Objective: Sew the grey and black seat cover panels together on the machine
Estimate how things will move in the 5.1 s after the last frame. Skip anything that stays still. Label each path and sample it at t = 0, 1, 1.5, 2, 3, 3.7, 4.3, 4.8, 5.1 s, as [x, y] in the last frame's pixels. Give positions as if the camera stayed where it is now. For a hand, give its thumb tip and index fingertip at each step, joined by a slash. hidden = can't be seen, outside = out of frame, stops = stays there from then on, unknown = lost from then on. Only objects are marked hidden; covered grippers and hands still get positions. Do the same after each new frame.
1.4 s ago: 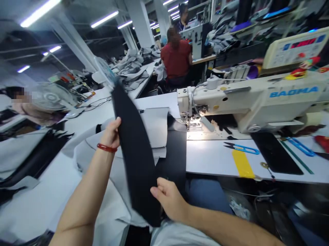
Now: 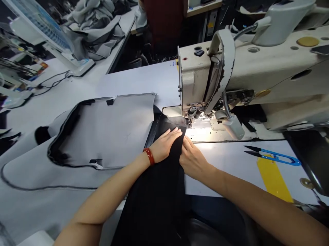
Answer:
grey and black seat cover: [100, 166] [107, 169] [108, 168] [107, 171] [112, 164] [113, 164] [108, 168] stops
long black fabric panel: [156, 188] [159, 183] [162, 181] [160, 182] [171, 176] [172, 180] stops
small black strap loop: hidden hidden hidden hidden hidden [259, 130] [199, 136] [196, 140] [195, 140]
left hand: [171, 140]/[181, 133] [184, 136]/[186, 132] [184, 132]/[188, 128] [181, 139]/[188, 138] [181, 133]/[190, 128] [186, 135]/[193, 133] [201, 155]/[202, 160] [197, 141]/[191, 144] [195, 141]/[190, 141]
right hand: [179, 154]/[175, 146] [187, 154]/[183, 149] [187, 151]/[184, 147] [190, 163]/[189, 167] unknown

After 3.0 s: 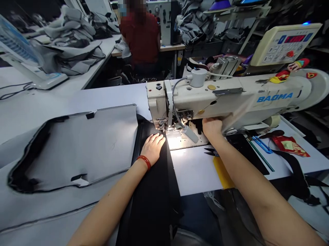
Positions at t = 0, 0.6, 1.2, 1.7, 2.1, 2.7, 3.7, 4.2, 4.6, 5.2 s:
grey and black seat cover: [85, 183] [86, 183] [82, 184] [82, 184] [82, 184] [84, 182] [82, 183] [91, 176] [96, 172] [102, 140]
long black fabric panel: [150, 188] [151, 192] [149, 191] [149, 191] [149, 191] [147, 184] [152, 182] [156, 179] [157, 168] [152, 140]
small black strap loop: hidden [211, 137] [169, 144] [168, 148] [167, 148] [164, 134] hidden hidden hidden hidden
left hand: [158, 144]/[165, 139] [162, 146]/[167, 143] [166, 157]/[170, 162] [168, 149]/[164, 151] [167, 149]/[163, 149] [163, 136]/[163, 138] [162, 153]/[164, 147] [166, 158]/[167, 149] [162, 165]/[169, 161] [163, 151]/[165, 143]

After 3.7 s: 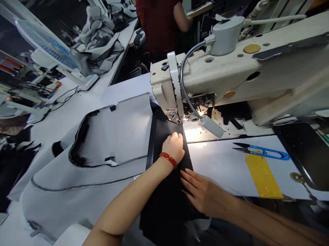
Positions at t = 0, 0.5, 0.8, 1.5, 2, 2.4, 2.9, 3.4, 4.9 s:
grey and black seat cover: [105, 171] [111, 166] [115, 162] [118, 133] [108, 144] [109, 149] [114, 141] [122, 127] [117, 120]
long black fabric panel: [167, 174] [171, 172] [172, 161] [166, 132] [163, 130] [167, 140] [167, 136] [165, 125] [163, 122]
left hand: [178, 145]/[180, 139] [182, 151]/[184, 141] [178, 159]/[185, 154] [178, 143]/[181, 135] [162, 137]/[163, 143] [165, 171]/[181, 157] [170, 165]/[182, 156] [174, 146]/[181, 145] [184, 169]/[194, 170]
right hand: [188, 192]/[180, 186] [188, 190]/[188, 197] [198, 193]/[197, 203] [182, 169]/[174, 172] [175, 152]/[175, 144] [160, 209]/[152, 200] [181, 178]/[176, 172] [182, 162]/[176, 157] [190, 163]/[191, 163]

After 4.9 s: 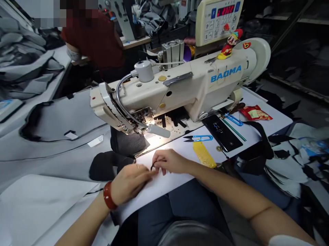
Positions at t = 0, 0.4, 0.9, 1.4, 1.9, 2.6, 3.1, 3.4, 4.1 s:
grey and black seat cover: [64, 150] [64, 150] [64, 150] [55, 150] [63, 149] [59, 152] [59, 150] [55, 149] [53, 148]
long black fabric panel: [123, 139] [123, 139] [123, 139] [118, 133] [117, 136] [118, 135] [115, 131] [114, 129] [111, 117]
small black strap loop: [154, 165] [139, 166] [136, 162] [137, 145] [143, 143] [143, 144] [142, 142] [141, 140] hidden
left hand: [145, 176]/[155, 173] [136, 184]/[147, 180] [140, 160]/[140, 164] [128, 145]/[134, 144] [141, 140]/[141, 144] [139, 147]/[143, 141] [142, 144]/[143, 141] [141, 145]/[143, 146] [136, 139]/[139, 142]
right hand: [154, 169]/[154, 169] [147, 158]/[146, 157] [143, 159]/[142, 162] [145, 163]/[142, 155] [146, 166]/[143, 155] [148, 153]/[146, 153] [145, 156]/[143, 152] [148, 150]/[142, 151] [146, 150]/[143, 148]

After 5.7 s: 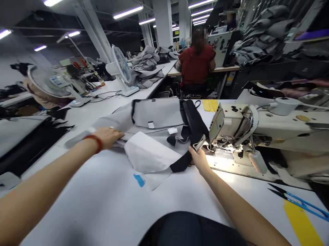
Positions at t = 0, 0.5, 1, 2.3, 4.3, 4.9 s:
grey and black seat cover: [149, 133] [125, 179] [123, 163] [134, 171] [107, 223] [137, 181]
long black fabric panel: [194, 122] [167, 136] [177, 118] [174, 141] stops
left hand: [114, 138]/[119, 139] [156, 158]/[164, 159] [189, 129]/[192, 125] [189, 150]/[185, 151] unknown
right hand: [186, 146]/[188, 150] [184, 170]/[176, 176] unknown

